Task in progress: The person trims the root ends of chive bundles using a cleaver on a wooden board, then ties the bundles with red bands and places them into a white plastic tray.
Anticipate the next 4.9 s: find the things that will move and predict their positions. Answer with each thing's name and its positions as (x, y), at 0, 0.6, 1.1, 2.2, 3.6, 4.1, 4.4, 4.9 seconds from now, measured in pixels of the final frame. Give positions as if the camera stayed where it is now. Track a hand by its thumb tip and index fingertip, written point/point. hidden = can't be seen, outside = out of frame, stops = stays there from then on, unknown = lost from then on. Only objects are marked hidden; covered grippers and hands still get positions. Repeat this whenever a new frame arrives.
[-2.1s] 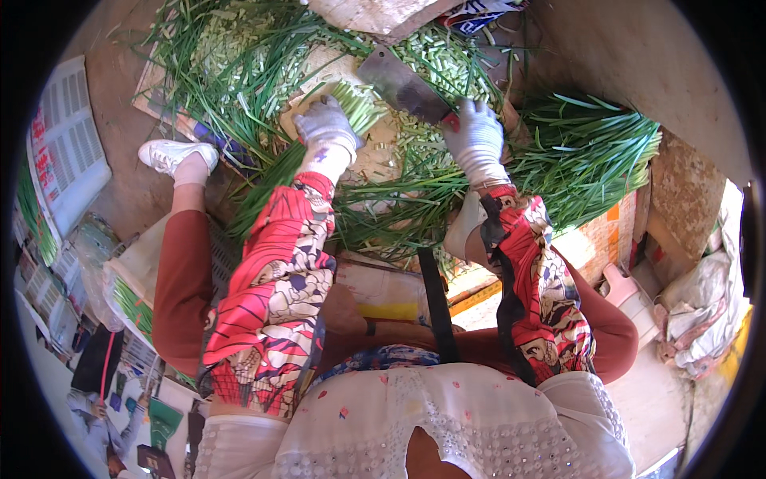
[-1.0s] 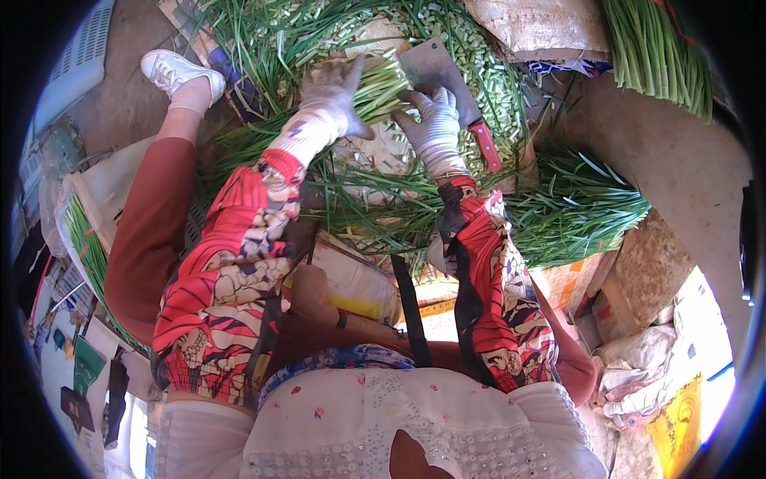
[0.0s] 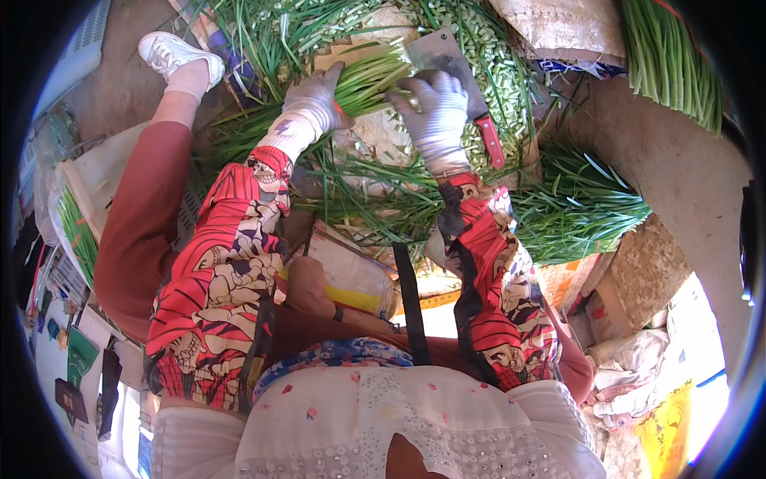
chive bundle tied with red band: (299, 110) (312, 111) (294, 118) (297, 130) (305, 117) (313, 123) (311, 109) (308, 108)
left hand: (347, 123)/(338, 61) (358, 121)/(351, 54) (354, 124)/(344, 59) (353, 130)/(342, 69) (371, 114)/(356, 48) (392, 109)/(378, 43) (385, 96)/(374, 50) (390, 94)/(377, 57)
right hand: (408, 84)/(415, 79) (568, 129)/(572, 132) (388, 84)/(393, 75) (499, 113)/(506, 103) (386, 76)/(400, 75) (411, 62)/(425, 62) (476, 85)/(484, 79) (473, 130)/(477, 118)

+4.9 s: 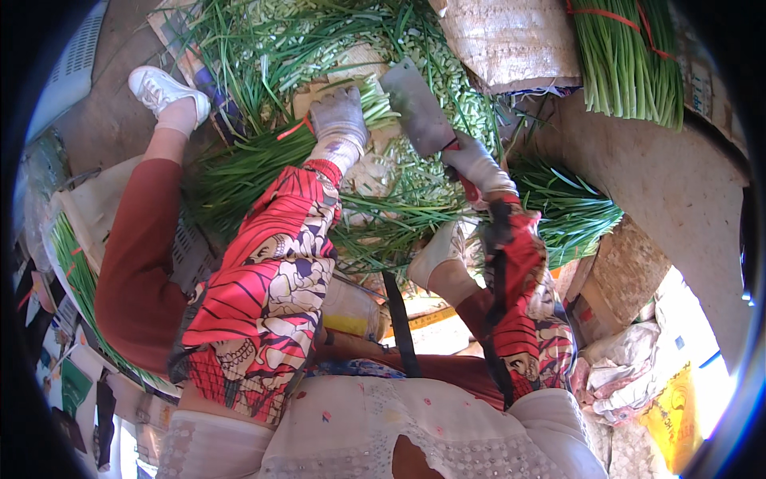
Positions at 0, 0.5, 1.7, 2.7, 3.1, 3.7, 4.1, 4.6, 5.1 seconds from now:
cleaver with red handle: (426, 120) (400, 150) hidden (387, 109) (385, 107) (365, 75) (446, 118) stops
chive bundle tied with red band: (287, 146) (277, 147) (282, 137) (277, 134) (271, 135) (272, 129) (268, 160) (328, 215) (155, 398)
left hand: (362, 128)/(349, 93) (359, 125)/(347, 93) (354, 131)/(344, 97) (353, 131)/(340, 86) (355, 132)/(336, 88) (354, 125)/(341, 90) (369, 149)/(376, 98) (323, 366)/(379, 383) (136, 421)/(167, 327)
right hand: (442, 155)/(445, 144) (402, 180)/(410, 174) (386, 164)/(389, 164) (405, 149)/(412, 151) (392, 152)/(394, 152) (384, 85)/(390, 82) (428, 177)/(409, 192) (393, 238)/(330, 225) unknown

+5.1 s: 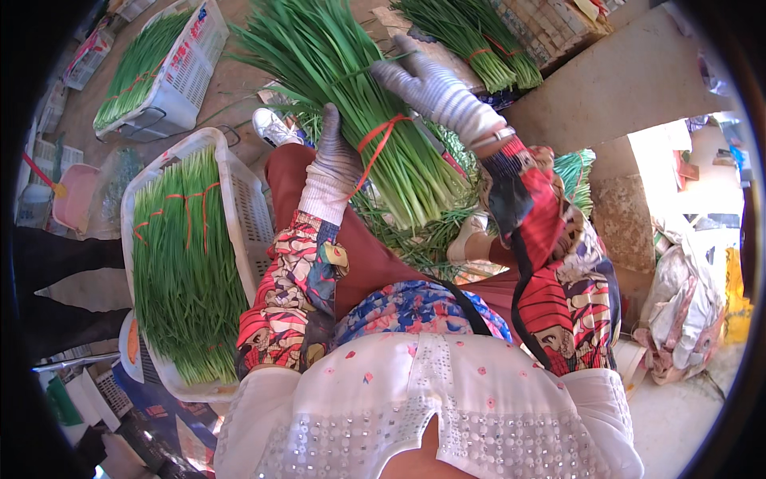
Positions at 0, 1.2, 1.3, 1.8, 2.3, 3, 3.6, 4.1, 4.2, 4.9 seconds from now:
chive bundle tied with red band: (353, 102) (311, 98) (315, 98) (326, 107) (322, 104) (319, 105) (331, 106) (333, 105) (332, 103) (386, 66)
left hand: (334, 102)/(373, 89) (325, 92)/(329, 88) (329, 92)/(328, 88) (316, 89)/(333, 84) (330, 89)/(333, 90) (335, 92)/(335, 89) (340, 93)/(337, 96) (339, 92)/(338, 91) (339, 91)/(338, 91) (411, 130)/(372, 94)
right hand: (379, 71)/(402, 40) (401, 160)/(409, 148) (402, 161)/(413, 151) (419, 129)/(424, 124) (412, 150)/(415, 137) (401, 153)/(415, 147) (405, 163)/(419, 152) (411, 146)/(420, 138) (413, 147)/(422, 139) (447, 62)/(445, 36)

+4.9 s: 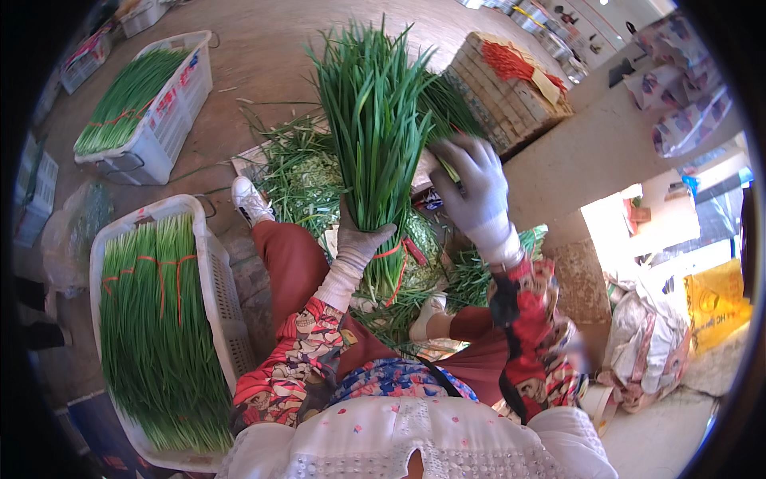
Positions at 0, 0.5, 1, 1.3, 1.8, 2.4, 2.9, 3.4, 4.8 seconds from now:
chive bundle tied with red band: (375, 162) (408, 187) (400, 195) (388, 195) (395, 185) (381, 211) (394, 245) (387, 211) (376, 214)
left hand: (392, 227)/(358, 188) (417, 250)/(382, 203) (409, 234)/(377, 207) (372, 211)/(384, 199) (383, 214)/(386, 202) (388, 222)/(395, 214) (340, 215)/(390, 213) (345, 209)/(384, 205) (363, 207)/(388, 204)
right hand: (440, 175)/(442, 152) (414, 139)/(418, 118) (448, 206)/(455, 197) (428, 265)/(432, 262) (405, 232)/(415, 222) (482, 242)/(482, 223) (400, 281)/(375, 273) (446, 180)/(452, 127) (422, 249)/(420, 236)

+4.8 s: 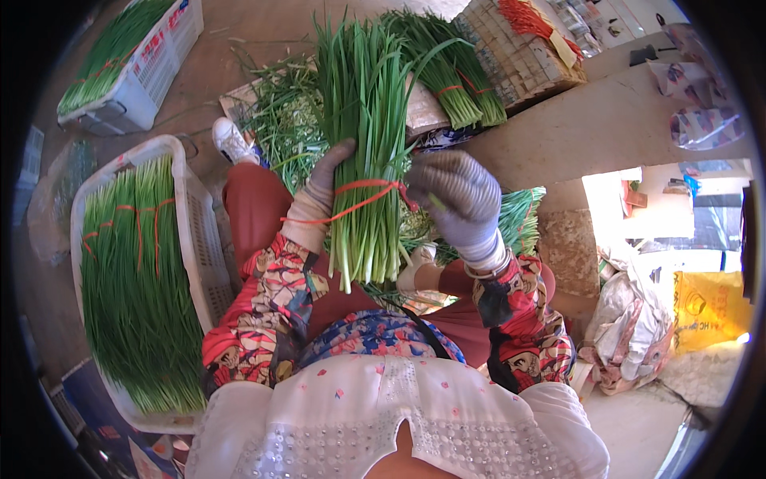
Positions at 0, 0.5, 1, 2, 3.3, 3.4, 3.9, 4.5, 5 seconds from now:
chive bundle tied with red band: (365, 150) (361, 173) (346, 94) (302, 162) (224, 129) (223, 129) (248, 123) (253, 144) (262, 137)
left hand: (351, 141)/(379, 140) (339, 140)/(389, 149) (218, 111)/(245, 98) (213, 144)/(216, 121) (156, 136)/(157, 114) (151, 138)/(153, 114) (178, 132)/(176, 106) (187, 134)/(184, 120) (176, 132)/(172, 116)
right hand: (416, 187)/(414, 172) (469, 182)/(468, 142) (400, 199)/(408, 81) (420, 127)/(413, 88) (429, 213)/(428, 198) (401, 210)/(395, 196) (337, 142)/(333, 149) (403, 151)/(398, 152) (335, 206)/(336, 183)

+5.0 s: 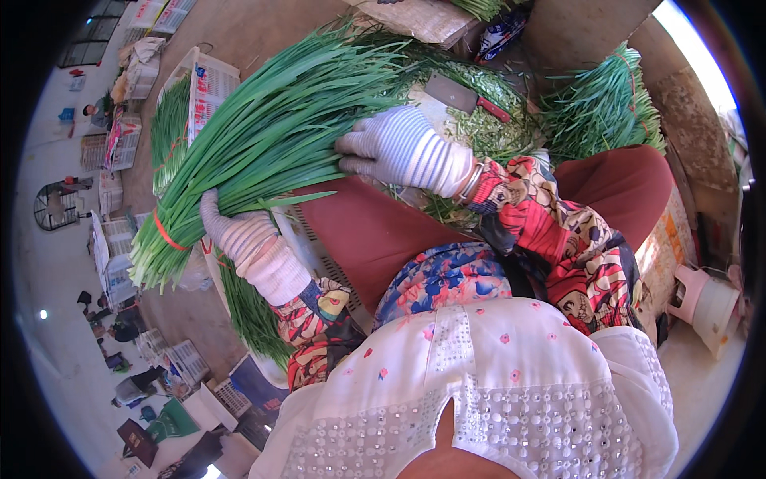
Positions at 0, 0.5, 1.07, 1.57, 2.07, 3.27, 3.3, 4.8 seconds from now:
chive bundle tied with red band: (263, 150) (256, 140) (237, 191) (265, 166) (270, 150) (290, 160) (287, 159) (214, 144)
left hand: (210, 182)/(209, 171) (202, 216)/(207, 190) (224, 220)/(235, 192) (219, 210)/(233, 182) (197, 202)/(213, 173) (204, 205)/(211, 168) (203, 207)/(211, 169) (190, 196)/(193, 177)
right hand: (345, 168)/(344, 146) (445, 116)/(431, 70) (424, 154)/(420, 138) (350, 140)/(346, 137) (505, 92)/(490, 62) (582, 31)/outside (588, 35)/outside (458, 62)/(447, 49)

